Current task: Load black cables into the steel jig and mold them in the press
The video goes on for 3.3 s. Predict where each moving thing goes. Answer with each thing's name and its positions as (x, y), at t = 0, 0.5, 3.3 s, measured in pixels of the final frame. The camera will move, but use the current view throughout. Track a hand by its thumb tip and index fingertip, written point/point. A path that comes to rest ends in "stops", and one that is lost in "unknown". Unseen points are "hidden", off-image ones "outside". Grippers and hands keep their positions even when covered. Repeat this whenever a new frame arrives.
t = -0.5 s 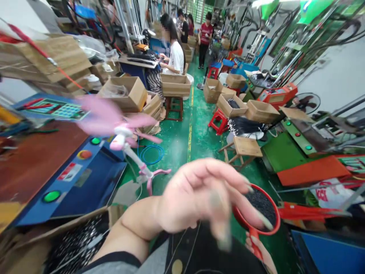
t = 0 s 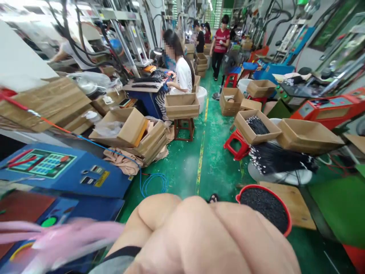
red scoop of black pellets: hidden (240, 113) (292, 70)

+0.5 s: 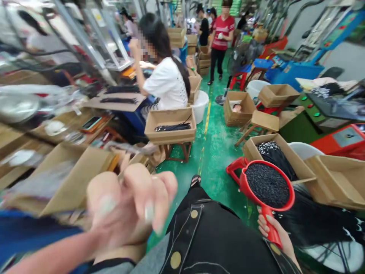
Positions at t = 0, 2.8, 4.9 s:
red scoop of black pellets: (267, 187) (345, 84) hidden
right hand: (264, 216)/(259, 210) (327, 83)/(324, 87) unknown

